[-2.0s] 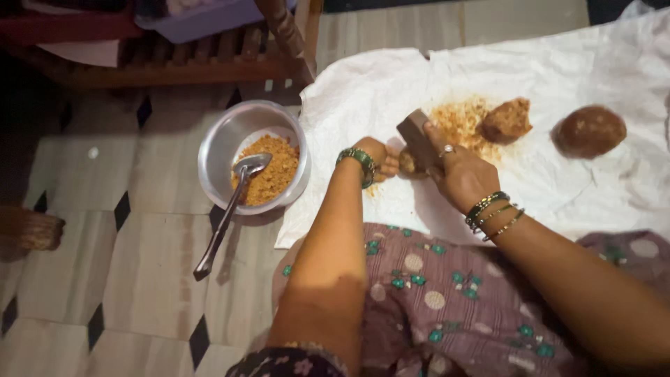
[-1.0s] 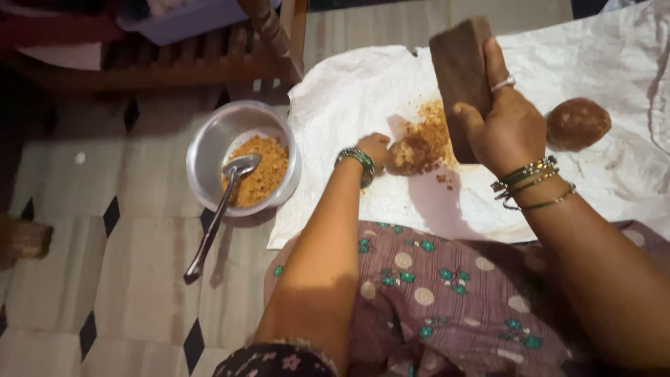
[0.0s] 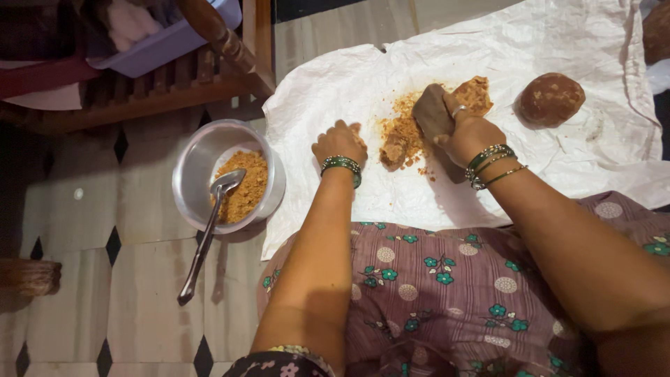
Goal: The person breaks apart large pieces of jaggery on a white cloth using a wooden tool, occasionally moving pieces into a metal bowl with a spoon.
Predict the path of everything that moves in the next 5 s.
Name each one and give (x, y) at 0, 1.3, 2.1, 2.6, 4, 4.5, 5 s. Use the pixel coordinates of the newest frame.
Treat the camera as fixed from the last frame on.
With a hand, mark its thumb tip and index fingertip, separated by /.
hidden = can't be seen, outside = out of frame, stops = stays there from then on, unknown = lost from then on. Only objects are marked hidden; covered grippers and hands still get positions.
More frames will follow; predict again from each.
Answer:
rectangular wooden block: (440, 128) (459, 130) (444, 122) (451, 134) (451, 117) (416, 169) (474, 131)
small curved jaggery chunk: (354, 132) (331, 141) stops
crumbly jaggery lump: (396, 148) (385, 144) (402, 141) (403, 140) (399, 140) (400, 133) (402, 126)
left hand: (359, 147)/(344, 133) (382, 148)/(376, 130) (406, 150)/(396, 137) (393, 165)/(381, 153) (396, 148)/(387, 148) (367, 119)/(361, 127) (408, 139)/(402, 135)
right hand: (438, 141)/(448, 92) (417, 152)/(414, 142) (436, 128)/(447, 128) (459, 141)/(478, 121) (447, 129)/(477, 89) (421, 182)/(418, 144) (474, 141)/(496, 106)

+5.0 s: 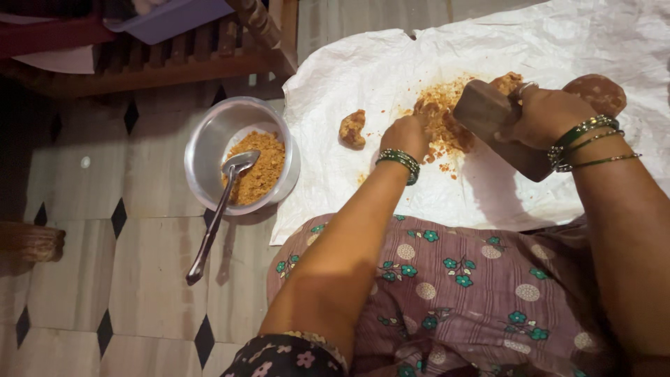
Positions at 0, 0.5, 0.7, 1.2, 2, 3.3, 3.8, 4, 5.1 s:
rectangular wooden block: (500, 128) (476, 134) (433, 156) (433, 138) (435, 131) (443, 134) (435, 142) (436, 153) (429, 136)
crumbly jaggery lump: (430, 115) (410, 120) stops
left hand: (431, 131)/(426, 127) (401, 126)/(399, 122) (388, 163)/(380, 157) (388, 177)/(374, 169) (404, 154)/(402, 156) (397, 152)/(392, 147) (396, 161)/(391, 153) (397, 160)/(392, 152) (399, 166)/(392, 153)
right hand: (500, 138)/(525, 104) (479, 149)/(486, 110) (438, 167)/(445, 142) (436, 154)/(449, 124) (435, 142)/(453, 113) (456, 161)/(462, 128) (450, 158)/(453, 139) (439, 162)/(447, 132) (451, 149)/(443, 122)

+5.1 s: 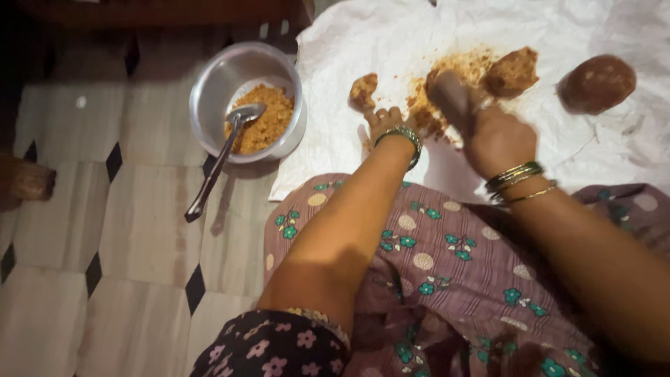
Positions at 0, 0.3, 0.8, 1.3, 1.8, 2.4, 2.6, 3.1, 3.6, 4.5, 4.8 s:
rectangular wooden block: (453, 105) (461, 104) (451, 102) (450, 128) (457, 119) (508, 92) (538, 69) (528, 63) (454, 100) (491, 79) (499, 73)
crumbly jaggery lump: (437, 83) (437, 83) (437, 83) (437, 83) (437, 83) (437, 83) (437, 83) (442, 96) (423, 100) (431, 94) (424, 101)
left hand: (413, 136)/(406, 121) (412, 134)/(408, 123) (411, 137)/(408, 128) (407, 142)/(404, 130) (413, 137)/(403, 125) (419, 117)/(411, 105) (456, 98)/(427, 84) (433, 100)/(434, 87) (414, 103)/(418, 95) (428, 108)/(420, 108) (427, 95)/(433, 97)
right hand: (475, 120)/(470, 90) (475, 120)/(482, 92) (469, 115)/(471, 102) (466, 132)/(467, 123) (470, 135)/(473, 99) (501, 103)/(516, 73) (540, 62)/(532, 60) (544, 48)/(524, 61) (467, 113)/(468, 66) (488, 100)/(518, 30) (494, 96)/(531, 20)

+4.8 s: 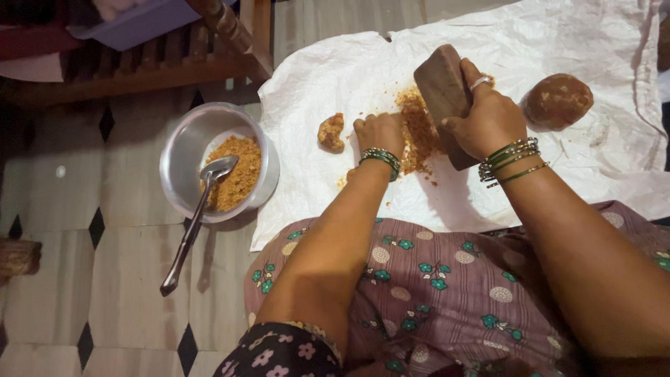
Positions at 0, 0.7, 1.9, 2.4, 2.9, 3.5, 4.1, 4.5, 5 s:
rectangular wooden block: (449, 105) (403, 127) (413, 104) (400, 102) (404, 143) (406, 127) (400, 145) (409, 146) (469, 86)
crumbly jaggery lump: (388, 134) (377, 149) (371, 148) (371, 145) (371, 143) hidden hidden hidden hidden
left hand: (393, 127)/(399, 128) (350, 105)/(346, 95) (371, 145)/(360, 135) (377, 150)/(363, 143) (379, 142)/(359, 142) (378, 136)/(367, 140) (371, 130)/(364, 130) (367, 128)/(356, 128) (383, 92)/(381, 84)
right hand: (448, 126)/(469, 57) (422, 140)/(420, 134) (421, 131)/(424, 78) (406, 133)/(411, 98) (410, 147)/(407, 110) (411, 155)/(414, 103) (408, 150)/(406, 114) (412, 157)/(422, 119) (459, 98)/(496, 36)

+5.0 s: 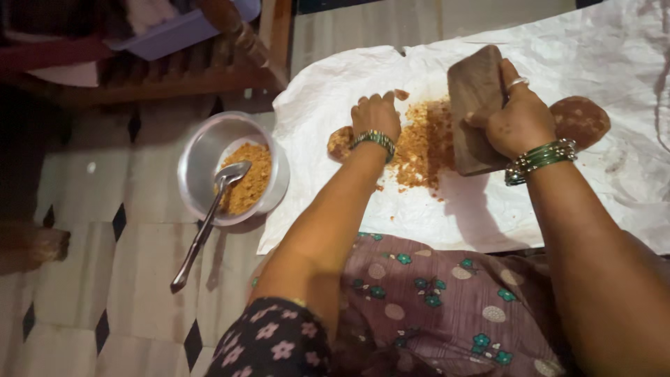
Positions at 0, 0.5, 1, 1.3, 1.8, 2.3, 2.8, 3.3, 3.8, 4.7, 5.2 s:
rectangular wooden block: (479, 110) (490, 90) (494, 78) (463, 99) (445, 110) (449, 133) (458, 124) (471, 127) (470, 122) (450, 138) (429, 125)
small curved jaggery chunk: (340, 143) (340, 143) (340, 143) (343, 127) (344, 124) (345, 131) hidden hidden hidden (338, 151) (338, 151)
crumbly jaggery lump: hidden hidden hidden (366, 150) (366, 150) (366, 150) (366, 150) (366, 150) (366, 150) (387, 150) (394, 151)
left hand: (393, 110)/(392, 102) (404, 96)/(401, 95) (402, 127)/(394, 113) (365, 145)/(360, 136) (360, 143)/(353, 130) (347, 152)/(344, 141) (343, 133)/(338, 123) (347, 144)/(347, 135) (372, 154)/(365, 149) (377, 150)/(374, 133) (393, 150)/(392, 141)
right hand: (469, 122)/(509, 60) (478, 100)/(527, 47) (506, 74)/(487, 75) (462, 107)/(477, 84) (448, 127)/(465, 74) (450, 144)/(464, 98) (460, 131)/(484, 86) (471, 133)/(502, 96) (470, 128)/(498, 95) (445, 145)/(471, 113) (430, 155)/(454, 104)

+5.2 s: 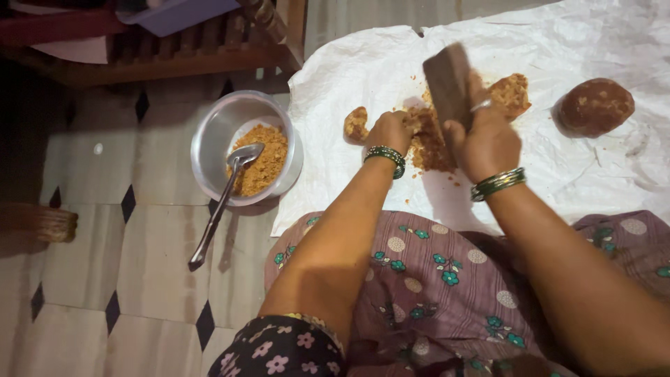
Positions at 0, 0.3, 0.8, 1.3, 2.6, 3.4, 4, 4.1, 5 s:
rectangular wooden block: (451, 96) (449, 108) (445, 107) (458, 89) (456, 110) (435, 138) (456, 105) (460, 91) (458, 85)
left hand: (410, 126)/(409, 117) (411, 125)/(411, 119) (414, 126)/(414, 122) (410, 126)/(412, 122) (406, 123)/(393, 127) (395, 119)/(386, 121) stops
right hand: (451, 128)/(478, 74) (450, 133)/(471, 80) (444, 129)/(461, 75) (453, 125)/(467, 70) (454, 130)/(469, 79) (437, 158)/(439, 106) (454, 124)/(475, 77) (454, 123)/(474, 64) (452, 122)/(470, 64)

